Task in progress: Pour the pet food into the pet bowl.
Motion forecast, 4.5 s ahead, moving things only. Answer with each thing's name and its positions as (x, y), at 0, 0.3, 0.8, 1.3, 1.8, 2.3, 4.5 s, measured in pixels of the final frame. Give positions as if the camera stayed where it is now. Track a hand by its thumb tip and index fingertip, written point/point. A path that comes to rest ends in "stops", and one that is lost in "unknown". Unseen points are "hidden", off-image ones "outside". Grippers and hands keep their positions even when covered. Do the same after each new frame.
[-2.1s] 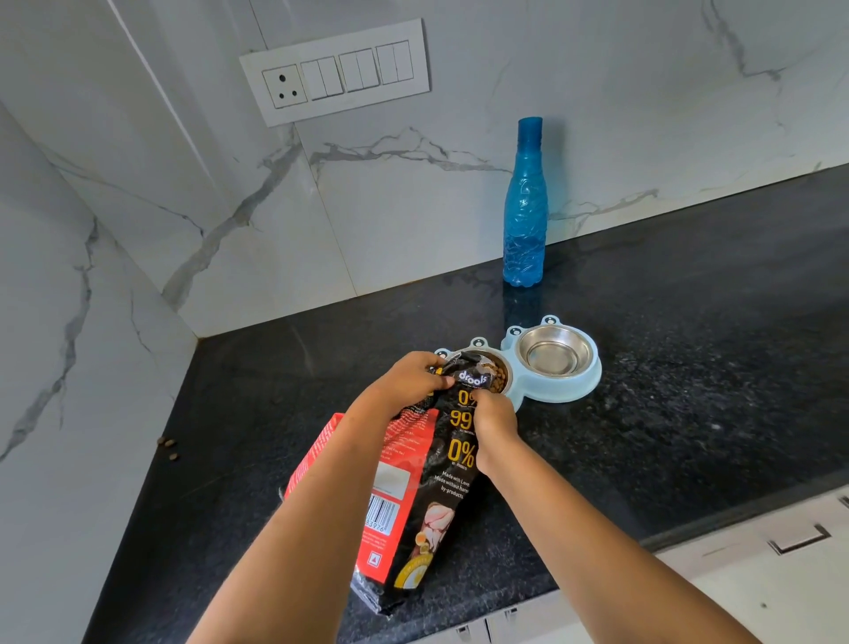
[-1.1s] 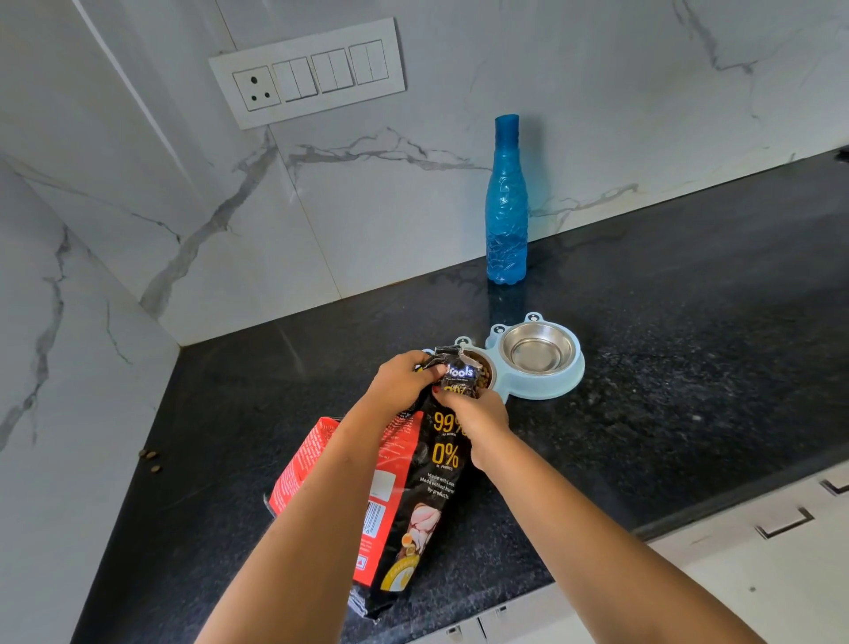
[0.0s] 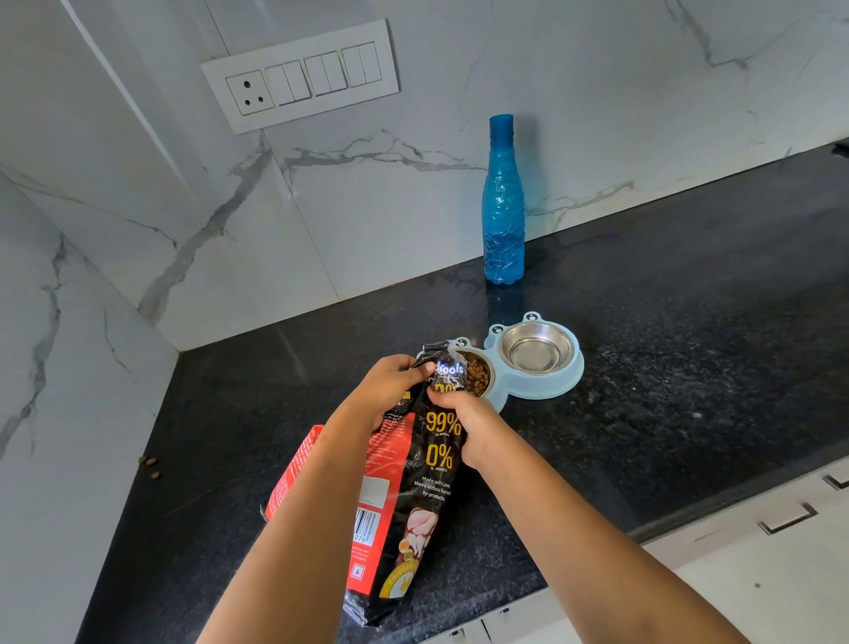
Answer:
red and black pet food bag: (390, 485) (393, 485) (397, 485) (395, 487) (395, 487) (377, 494) (104, 461)
left hand: (432, 364)/(431, 374) (434, 364)/(431, 377) (441, 371)/(429, 382) (436, 367)/(429, 379) (433, 365)/(426, 379) (407, 346)/(396, 376) (144, 500)/(61, 474)
right hand: (418, 395)/(428, 401) (419, 384)/(428, 401) (433, 396)/(438, 399) (435, 389)/(438, 398) (426, 392)/(435, 395) (408, 377)/(414, 381) (166, 532)/(146, 446)

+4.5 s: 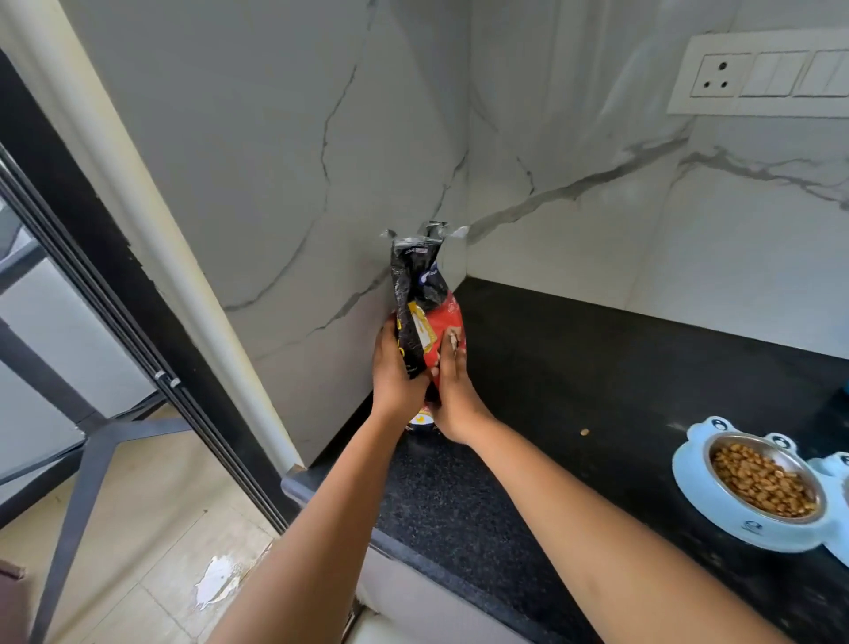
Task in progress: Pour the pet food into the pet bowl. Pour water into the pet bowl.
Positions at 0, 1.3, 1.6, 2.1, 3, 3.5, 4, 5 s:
red and black pet food bag: (426, 325) (452, 345) stops
left hand: (435, 370)/(405, 317) (796, 432)/(789, 399) outside outside/(845, 398) outside/(826, 485) outside/(831, 479) outside outside
right hand: (426, 400)/(449, 333) outside outside outside outside outside outside outside

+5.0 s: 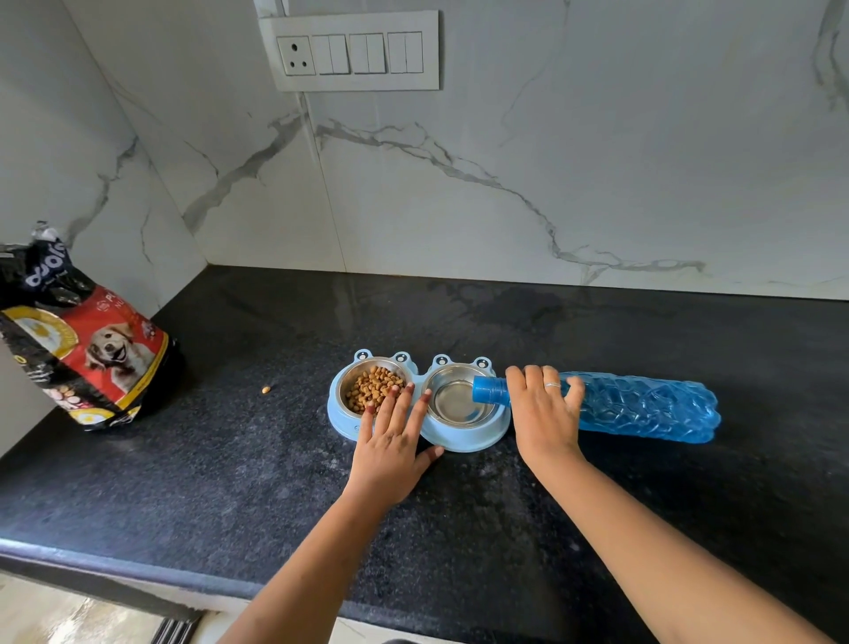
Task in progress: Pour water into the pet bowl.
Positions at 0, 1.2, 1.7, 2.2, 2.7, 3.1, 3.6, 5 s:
left hand: (443, 441)/(421, 385) (442, 436)/(420, 381) (446, 451)/(418, 387) (443, 445)/(415, 406) (442, 443)/(425, 396) (442, 444)/(431, 398) stops

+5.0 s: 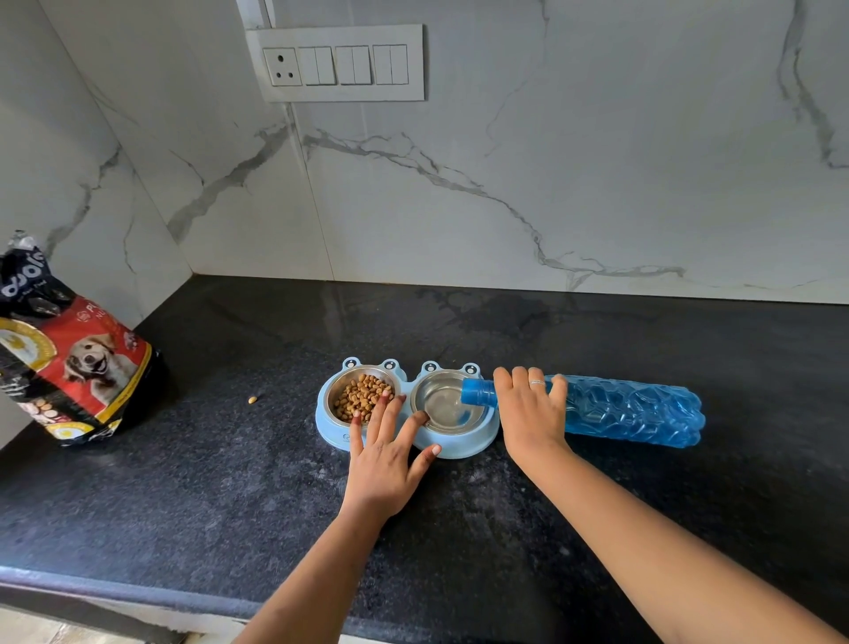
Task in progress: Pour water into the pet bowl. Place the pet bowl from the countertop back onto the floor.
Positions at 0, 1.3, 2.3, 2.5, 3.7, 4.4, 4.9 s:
light blue double pet bowl: (407, 408) (407, 408) (407, 408) (407, 408) (398, 412) (223, 463) outside
blue plastic water bottle: (593, 405) (506, 252) (496, 248) (496, 248) (496, 248) (496, 248) hidden
left hand: (435, 442)/(422, 408) (490, 265)/(468, 223) (420, 346)/(389, 315) (376, 371)/(343, 339) (374, 436)/(329, 374) (190, 511)/(120, 463) outside
right hand: (507, 403)/(501, 372) (488, 239)/(515, 204) (470, 337)/(500, 294) (461, 391)/(486, 345) (407, 450)/(456, 372) (237, 510)/(279, 406) outside/(55, 524)

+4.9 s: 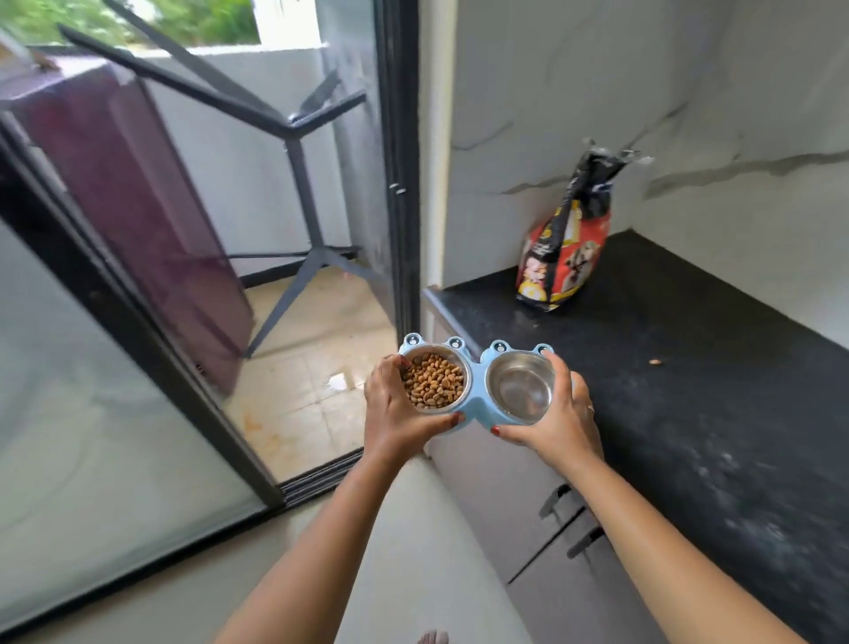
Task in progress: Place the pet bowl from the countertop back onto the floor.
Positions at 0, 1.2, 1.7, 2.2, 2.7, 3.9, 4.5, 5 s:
light blue double pet bowl: (479, 384) (272, 436) (296, 439) (326, 477) (334, 510) stops
left hand: (459, 416)/(410, 364) (259, 470)/(203, 439) (285, 469)/(235, 447) (323, 502)/(263, 485) (332, 532)/(289, 518) (337, 549)/(305, 535) (342, 532)/(316, 503) (345, 499)/(329, 451)
right hand: (494, 428)/(549, 351) (289, 468)/(324, 391) (315, 468)/(349, 407) (342, 497)/(370, 438) (346, 526)/(373, 476) (361, 527)/(383, 480) (370, 502)/(396, 458) (370, 481)/(405, 426)

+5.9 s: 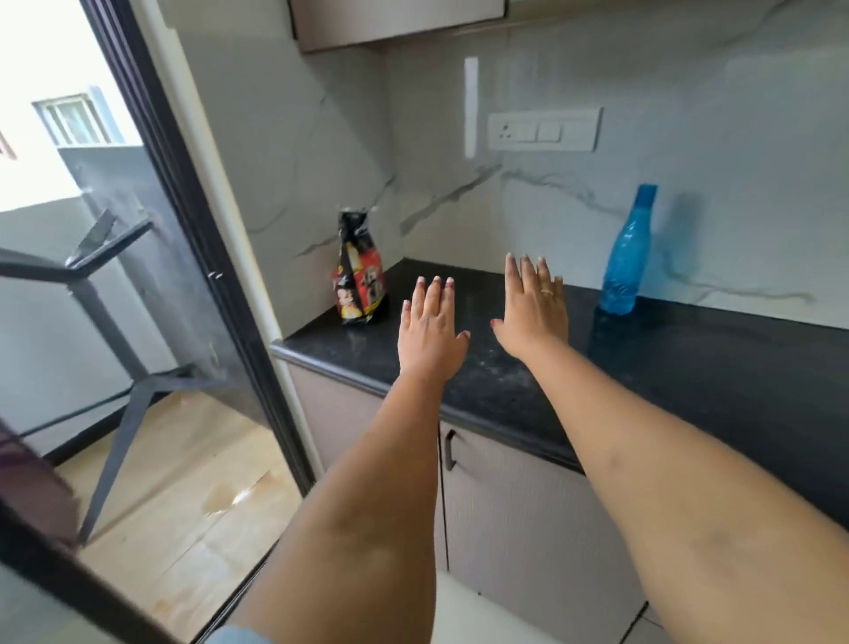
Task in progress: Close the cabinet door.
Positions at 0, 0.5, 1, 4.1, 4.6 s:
left hand: (467, 319)/(443, 269) (503, 155)/(494, 97) (479, 63)/outside unknown
right hand: (499, 308)/(521, 245) (533, 157)/(570, 79) (529, 69)/outside (538, 32)/outside (542, 54)/outside

